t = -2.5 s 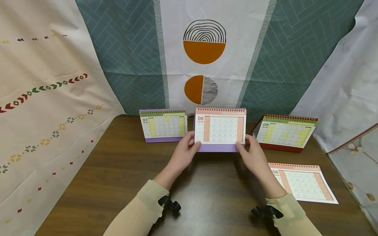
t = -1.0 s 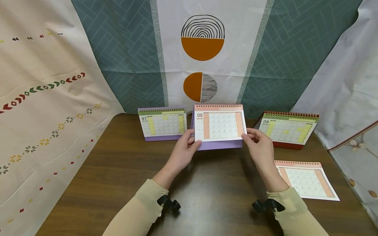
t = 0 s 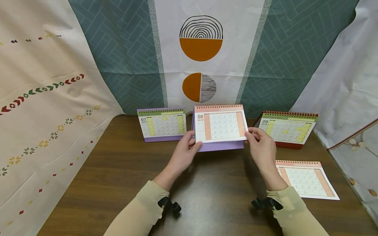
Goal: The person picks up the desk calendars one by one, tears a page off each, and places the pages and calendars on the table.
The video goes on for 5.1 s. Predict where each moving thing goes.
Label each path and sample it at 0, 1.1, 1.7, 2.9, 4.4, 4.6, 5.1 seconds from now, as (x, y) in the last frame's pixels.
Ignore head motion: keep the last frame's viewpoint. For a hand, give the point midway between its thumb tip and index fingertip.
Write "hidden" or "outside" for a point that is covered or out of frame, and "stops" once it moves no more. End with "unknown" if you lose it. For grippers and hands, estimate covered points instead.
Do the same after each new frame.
pink August calendar page: (221, 123) (223, 125) (223, 125) (222, 118) (220, 106) (222, 105) (233, 102)
right hand: (246, 131) (247, 129) (248, 130) (230, 128) (230, 104) (231, 102) (241, 94)

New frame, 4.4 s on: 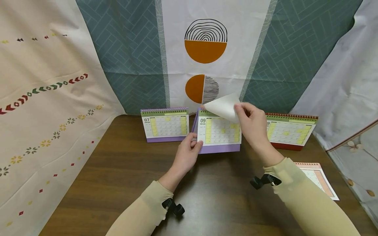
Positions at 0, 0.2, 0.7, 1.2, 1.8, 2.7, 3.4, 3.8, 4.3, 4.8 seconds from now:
pink August calendar page: (224, 107) (226, 107) (236, 104) (247, 100) (278, 95) hidden (300, 120) (304, 134) (304, 146) (297, 154)
right hand: (234, 105) (235, 104) (244, 96) (258, 88) (293, 80) unknown

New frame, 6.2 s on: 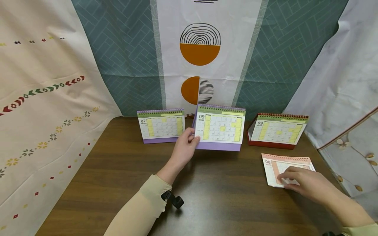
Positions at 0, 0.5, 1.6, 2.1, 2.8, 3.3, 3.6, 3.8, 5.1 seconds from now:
pink August calendar page: (285, 167) (288, 169) (292, 174) stops
right hand: (280, 184) (268, 166) (238, 135) (234, 136) (236, 134) stops

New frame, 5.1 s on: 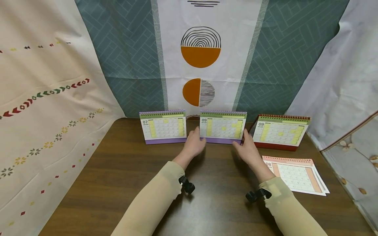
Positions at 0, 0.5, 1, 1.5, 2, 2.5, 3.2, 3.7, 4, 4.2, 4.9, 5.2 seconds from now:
left hand: (199, 132) (197, 131) (191, 133) (177, 133) (164, 134) (151, 133) (140, 131) (140, 131) (142, 132) (143, 133) (145, 136) (147, 137)
right hand: (238, 134) (240, 135) (231, 136) (220, 137) (204, 138) (193, 137) (185, 135) stops

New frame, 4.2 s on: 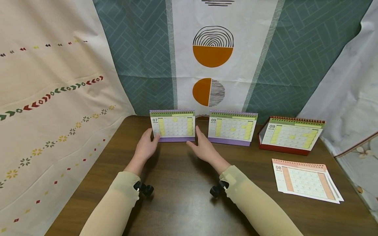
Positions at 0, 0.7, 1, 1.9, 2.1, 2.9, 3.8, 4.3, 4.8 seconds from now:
purple desk calendar (July): (173, 126) (174, 129) (175, 129) (181, 128) (185, 128) (201, 125) (204, 125) (205, 126) (207, 127)
left hand: (153, 131) (154, 134) (156, 135) (160, 133) (163, 133) (180, 132) (184, 133) (187, 136) (188, 137)
right hand: (191, 133) (191, 133) (191, 134) (199, 137) (204, 137) (222, 137) (225, 135) (227, 134) (228, 130)

